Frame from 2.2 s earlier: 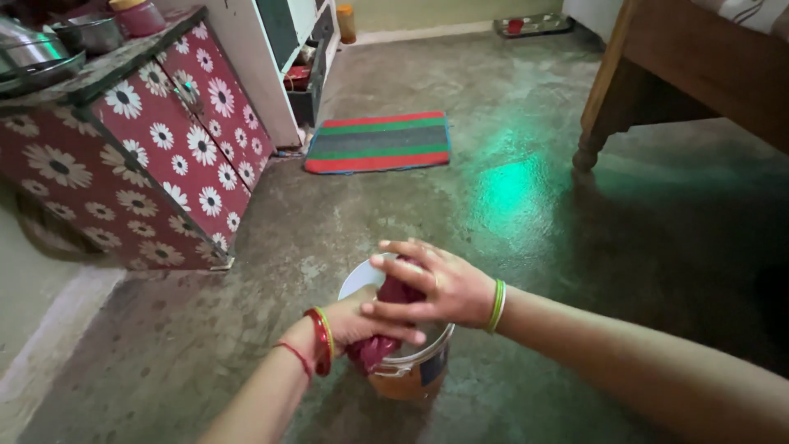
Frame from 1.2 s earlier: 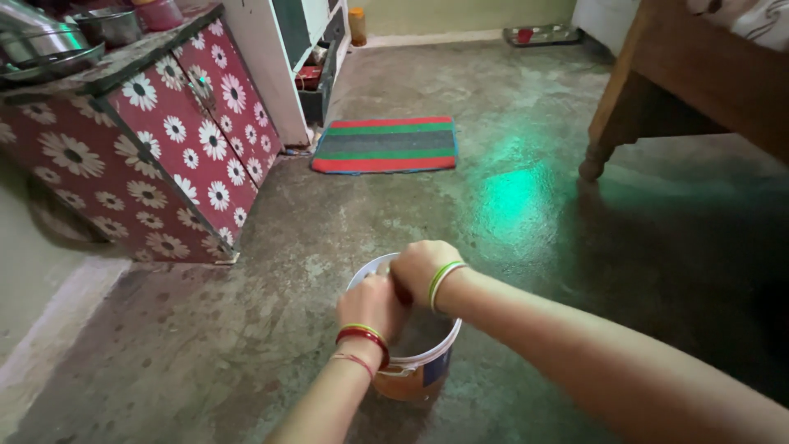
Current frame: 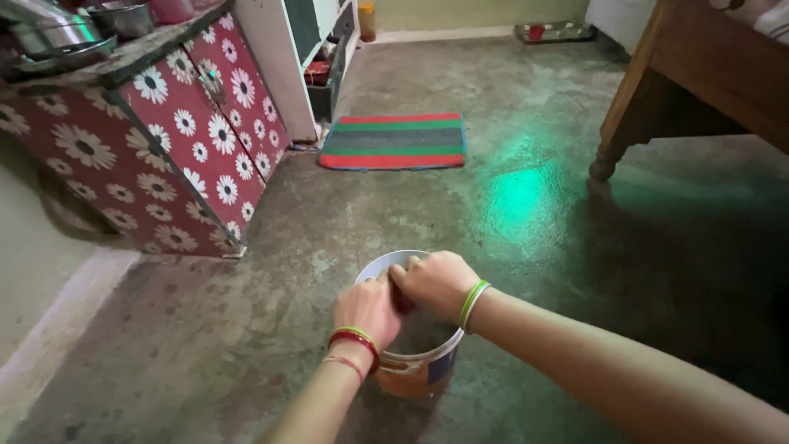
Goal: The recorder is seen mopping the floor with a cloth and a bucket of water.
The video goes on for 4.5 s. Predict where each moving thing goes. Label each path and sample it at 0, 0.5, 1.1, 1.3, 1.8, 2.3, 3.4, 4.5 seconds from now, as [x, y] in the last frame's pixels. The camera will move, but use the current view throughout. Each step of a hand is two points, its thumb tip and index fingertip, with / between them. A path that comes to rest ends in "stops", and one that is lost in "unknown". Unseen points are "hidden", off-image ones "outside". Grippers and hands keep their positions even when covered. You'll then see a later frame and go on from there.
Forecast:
maroon cloth: [399, 297] [414, 297] [546, 281] [555, 278] [442, 225] [201, 308] [181, 340] [237, 355]
orange and white plastic bucket: [412, 329] [409, 319] [525, 302] [536, 299] [546, 299] stops
left hand: [401, 294]/[388, 286] [416, 314]/[406, 290] [547, 290]/[527, 279] [554, 292]/[537, 278] [443, 243]/[424, 230] [177, 264]/[195, 255] [138, 288]/[133, 258] [185, 377]/[187, 347]
right hand: [412, 290]/[407, 274] [442, 297]/[417, 277] [566, 287]/[538, 259] [575, 287]/[552, 257] [453, 222]/[445, 177] [238, 289]/[247, 247] [218, 345]/[241, 321] [272, 351]/[275, 332]

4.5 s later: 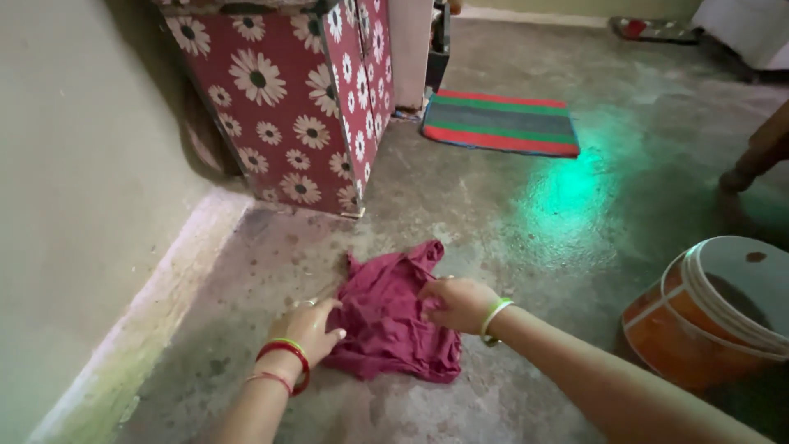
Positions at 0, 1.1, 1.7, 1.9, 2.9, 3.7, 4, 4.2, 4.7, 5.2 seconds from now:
maroon cloth: [391, 316] [315, 249] [299, 239] [337, 250] [296, 310] [251, 300] [217, 389] outside [357, 353] [546, 300]
left hand: [341, 331]/[337, 302] [261, 299]/[244, 252] [259, 295]/[244, 247] [262, 296]/[246, 249] [198, 350]/[198, 290] [173, 290]/[173, 273] [167, 321]/[176, 300] [173, 340]/[178, 329] [290, 321]/[290, 294] [389, 295]/[382, 247]
right hand: [429, 317]/[424, 299] [280, 244]/[268, 215] [279, 234]/[274, 212] [326, 239]/[323, 218] [238, 300]/[241, 258] [180, 319]/[188, 282] outside/[122, 434] outside [325, 356]/[317, 317] [519, 256]/[533, 232]

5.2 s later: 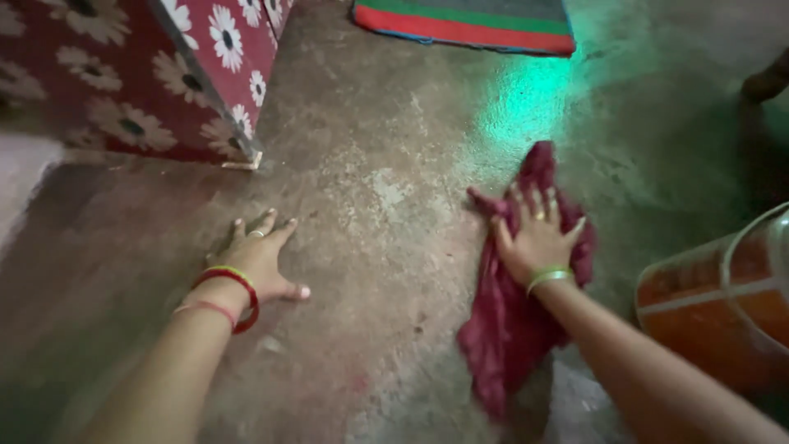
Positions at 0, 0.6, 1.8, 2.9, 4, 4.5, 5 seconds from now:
maroon cloth: [524, 277] [329, 225] outside outside [377, 441] outside outside
left hand: [304, 296]/[291, 219] [240, 255]/[226, 227] outside outside outside/[276, 414] [474, 418]/[447, 364] [694, 427]/[671, 336]
right hand: [490, 219]/[509, 182] [256, 259]/[270, 205] outside outside [355, 421]/[344, 360] outside/[547, 388] [723, 440]/[680, 423]

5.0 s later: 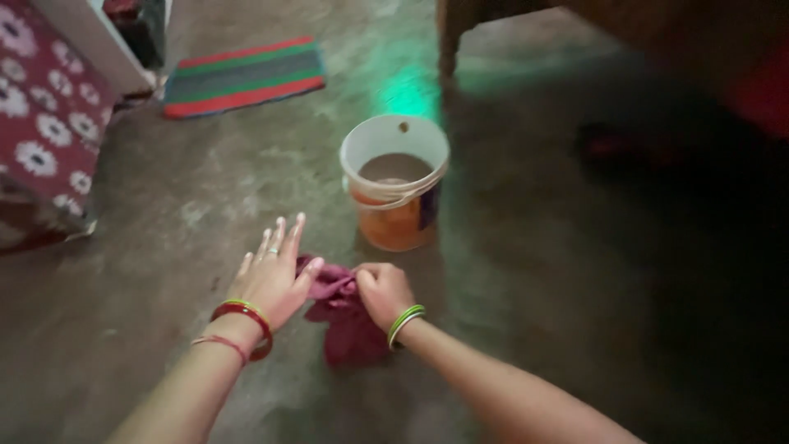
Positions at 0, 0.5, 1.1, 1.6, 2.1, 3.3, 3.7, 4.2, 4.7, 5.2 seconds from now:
maroon cloth: [348, 308] [439, 190] [427, 215] [285, 331] outside hidden hidden outside hidden hidden
orange and white plastic bucket: [396, 181] [396, 181] [385, 196] [244, 292] outside hidden hidden hidden hidden hidden
left hand: [321, 268]/[302, 224] [403, 209]/[392, 169] [372, 211]/[365, 207] [201, 351]/[196, 335] outside unknown
right hand: [362, 274]/[354, 279] [476, 158]/[463, 173] [408, 169]/[416, 176] [229, 292]/[252, 298] outside unknown

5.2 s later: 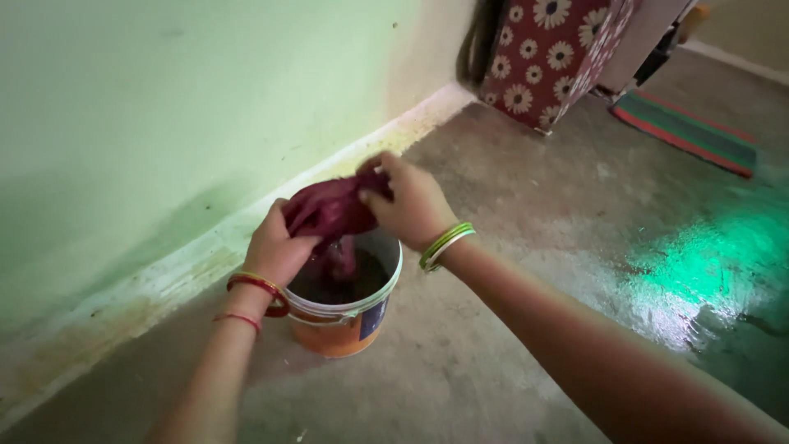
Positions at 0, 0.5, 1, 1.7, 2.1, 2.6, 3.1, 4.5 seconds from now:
maroon cloth: [333, 216] [325, 205] [330, 201] [313, 248] [321, 265] [343, 248] [342, 236] [326, 206]
left hand: [321, 231]/[309, 207] [306, 210]/[296, 148] [358, 246]/[291, 156] [337, 238]/[336, 213] [357, 260]/[347, 243] [351, 245]/[340, 231] [347, 250]/[330, 221] [370, 219]/[350, 203]
right hand: [361, 193]/[369, 162] [324, 241]/[345, 180] [334, 208]/[333, 190] [351, 234]/[302, 199] [335, 236]/[283, 219] [336, 227]/[318, 209] [373, 256]/[347, 234] [322, 271]/[335, 261]

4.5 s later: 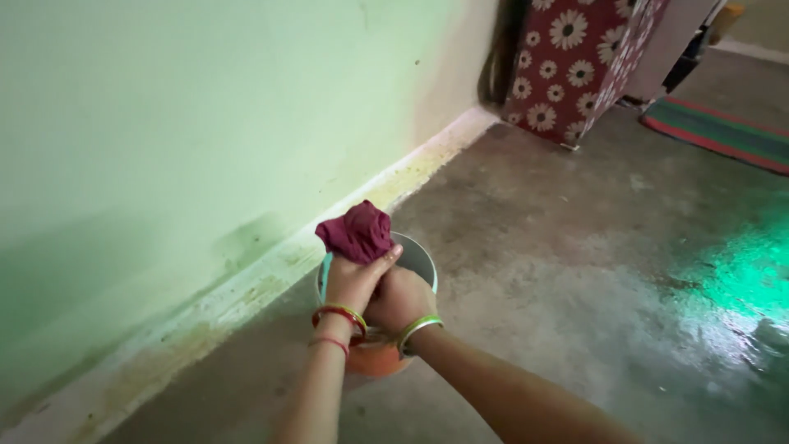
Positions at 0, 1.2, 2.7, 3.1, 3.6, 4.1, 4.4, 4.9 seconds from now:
maroon cloth: [359, 239] [520, 255] [617, 241] [625, 217] [564, 274] [494, 293] [521, 253] [702, 266]
left hand: [399, 250]/[380, 236] [521, 221]/[513, 209] [569, 218]/[567, 208] [568, 203]/[573, 192] [515, 262]/[510, 242] [484, 248]/[480, 228] [502, 242]/[495, 220] [585, 282]/[568, 242]
right hand: [357, 299]/[369, 289] [548, 223]/[552, 181] [658, 200]/[654, 194] [664, 204]/[659, 199] [575, 255]/[590, 240] [476, 310]/[458, 283] [508, 259]/[505, 239] [677, 255]/[696, 242]

